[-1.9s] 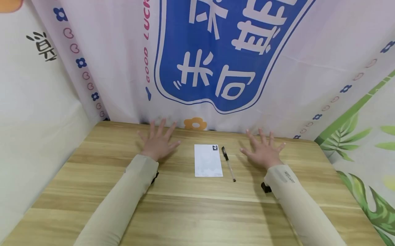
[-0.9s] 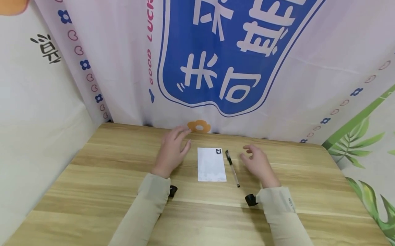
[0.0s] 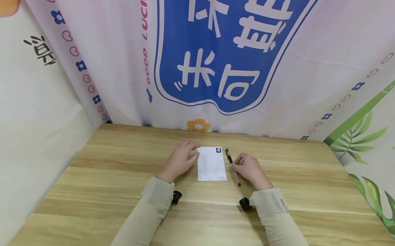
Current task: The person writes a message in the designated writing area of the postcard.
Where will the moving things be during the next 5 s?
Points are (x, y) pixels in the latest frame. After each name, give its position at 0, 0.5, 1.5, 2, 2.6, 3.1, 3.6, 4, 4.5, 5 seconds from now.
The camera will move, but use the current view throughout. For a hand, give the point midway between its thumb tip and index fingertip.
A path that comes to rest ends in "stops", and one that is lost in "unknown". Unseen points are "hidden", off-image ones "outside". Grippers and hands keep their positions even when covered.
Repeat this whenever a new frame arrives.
clear pen with black grip: (233, 167) (234, 168) (226, 162) (221, 163) (219, 165) (218, 157) (223, 150) (227, 147) (228, 152) (229, 154)
pen cap with black clip: (228, 152) (228, 154) (215, 150) (208, 152) (206, 155) (203, 151) (202, 149) (206, 149) (207, 151) (208, 153)
left hand: (194, 150) (196, 155) (202, 156) (199, 150) (198, 151) (194, 147) (194, 146) (197, 148) (198, 150) (201, 152)
right hand: (228, 165) (228, 167) (222, 165) (218, 166) (214, 167) (216, 161) (218, 151) (220, 148) (215, 151) (214, 152)

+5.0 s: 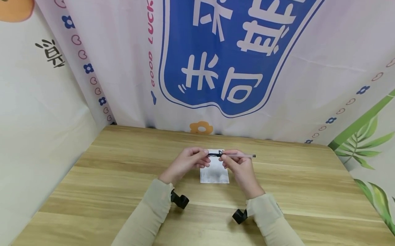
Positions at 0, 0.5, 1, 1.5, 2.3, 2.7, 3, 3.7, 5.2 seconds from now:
clear pen with black grip: (232, 156) (231, 157) (229, 157) (229, 159) (227, 162) (240, 156) stops
pen cap with black clip: (211, 155) (212, 157) (210, 158) (209, 160) (207, 164) (192, 157) (191, 154) (177, 151) (168, 154)
left hand: (204, 154) (205, 158) (203, 160) (202, 162) (199, 166) (187, 160) (185, 157) (172, 153) (159, 158)
right hand: (216, 154) (215, 155) (214, 157) (213, 158) (211, 162) (224, 155) stops

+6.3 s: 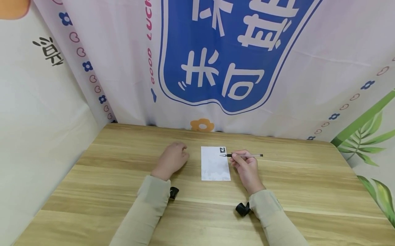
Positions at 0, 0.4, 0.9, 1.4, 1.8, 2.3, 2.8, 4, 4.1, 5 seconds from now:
clear pen with black grip: (241, 155) (242, 155) (242, 155) (240, 154) (231, 146) (226, 140) (225, 139) (220, 140) stops
left hand: (183, 150) (191, 155) (195, 160) (197, 166) (197, 166) unknown
right hand: (227, 153) (227, 153) (227, 153) (224, 152) (216, 143) (210, 140) (208, 138) (206, 142) stops

